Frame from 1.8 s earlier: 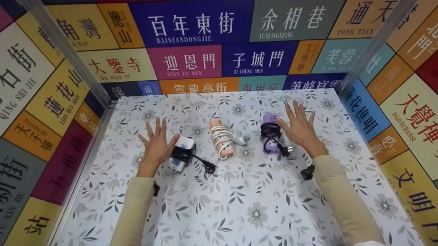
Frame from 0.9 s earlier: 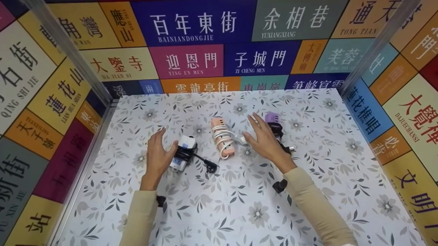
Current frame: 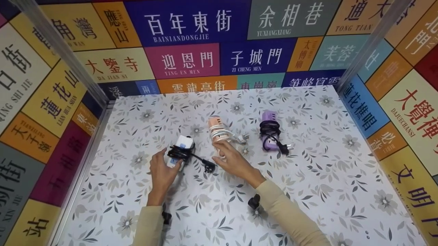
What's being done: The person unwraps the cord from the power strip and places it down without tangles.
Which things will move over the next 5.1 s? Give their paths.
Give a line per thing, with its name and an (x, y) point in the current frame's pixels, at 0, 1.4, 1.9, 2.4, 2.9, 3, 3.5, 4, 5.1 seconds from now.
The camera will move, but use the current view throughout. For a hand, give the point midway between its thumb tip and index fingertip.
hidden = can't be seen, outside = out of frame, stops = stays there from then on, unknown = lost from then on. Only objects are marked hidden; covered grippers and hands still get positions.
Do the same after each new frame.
white power strip with black cord: (181, 152) (181, 152) (181, 147) (184, 140) (186, 130) (186, 129) (191, 127) (196, 128) (190, 125)
left hand: (178, 151) (185, 159) (186, 154) (186, 146) (187, 135) (188, 134) (191, 133) (195, 134) (189, 133)
right hand: (217, 148) (212, 159) (211, 162) (215, 161) (229, 147) (232, 144) (238, 127) (242, 111) (257, 130)

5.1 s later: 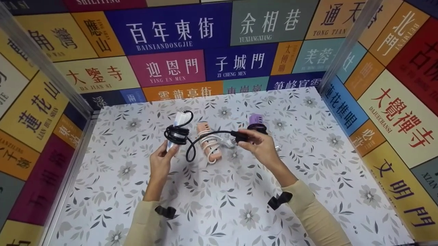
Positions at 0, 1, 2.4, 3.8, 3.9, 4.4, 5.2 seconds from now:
white power strip with black cord: (177, 133) (173, 131) (175, 132) (180, 136) (180, 136) (173, 133) (167, 129)
left hand: (176, 140) (171, 139) (173, 141) (176, 144) (175, 144) (169, 142) (167, 141)
right hand: (243, 134) (256, 169) (231, 171) (235, 135) (237, 130) (255, 132) (284, 149)

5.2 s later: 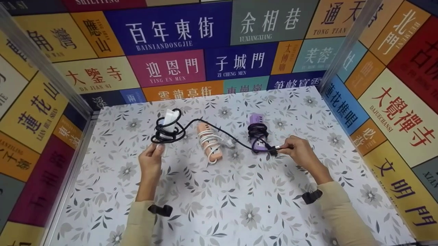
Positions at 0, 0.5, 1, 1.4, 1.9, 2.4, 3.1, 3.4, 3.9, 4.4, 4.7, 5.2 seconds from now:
white power strip with black cord: (167, 129) (167, 130) (172, 132) (175, 133) (178, 131) (179, 131) (179, 133) (180, 135) (185, 139) (191, 143) (189, 142) (180, 139)
left hand: (168, 141) (165, 141) (169, 143) (172, 143) (175, 142) (175, 142) (177, 144) (178, 145) (182, 147) (187, 150) (185, 147) (176, 146)
right hand: (285, 148) (296, 159) (297, 171) (294, 169) (267, 157) (240, 143) (230, 142) (232, 135) (232, 124) (234, 117) (239, 120) (242, 143)

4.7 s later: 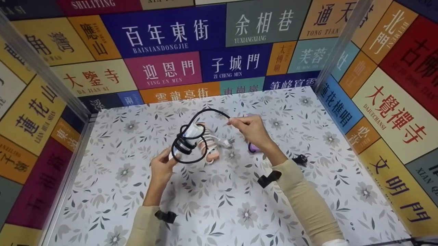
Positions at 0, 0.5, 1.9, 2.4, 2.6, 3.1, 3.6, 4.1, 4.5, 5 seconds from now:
white power strip with black cord: (185, 141) (176, 139) (168, 133) (168, 132) (170, 133) (170, 132) (169, 133) (167, 131) (170, 133) (178, 139)
left hand: (182, 147) (173, 147) (164, 144) (165, 144) (165, 144) (167, 144) (166, 144) (165, 143) (166, 145) (174, 148)
right hand: (234, 119) (237, 142) (239, 177) (221, 173) (213, 172) (207, 171) (203, 185) (210, 184) (216, 168) (222, 138)

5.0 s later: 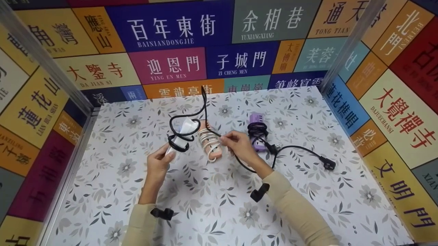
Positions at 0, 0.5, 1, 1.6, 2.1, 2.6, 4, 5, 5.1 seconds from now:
white power strip with black cord: (181, 136) (180, 137) (161, 128) (141, 121) (143, 120) (144, 120) (148, 123) (155, 128) (157, 128)
left hand: (177, 145) (177, 144) (159, 139) (141, 134) (142, 133) (142, 134) (147, 134) (153, 138) (154, 139)
right hand: (226, 137) (245, 118) (266, 132) (273, 168) (277, 185) (279, 179) (217, 143) (212, 133) (212, 130)

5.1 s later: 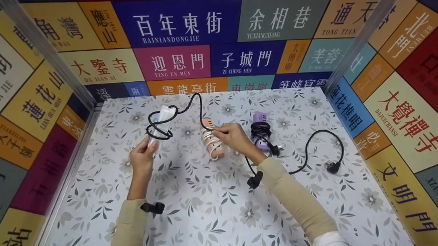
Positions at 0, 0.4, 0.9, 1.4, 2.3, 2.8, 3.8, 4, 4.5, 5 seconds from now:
white power strip with black cord: (161, 125) (169, 127) (169, 128) (156, 123) (134, 117) (143, 119) (154, 120) (155, 121) (157, 124) (159, 125)
left hand: (157, 136) (164, 138) (164, 137) (153, 133) (133, 130) (142, 131) (150, 131) (151, 132) (153, 134) (155, 135)
right hand: (216, 128) (217, 119) (222, 112) (241, 118) (254, 151) (261, 171) (245, 150) (235, 141) (219, 136) (210, 141)

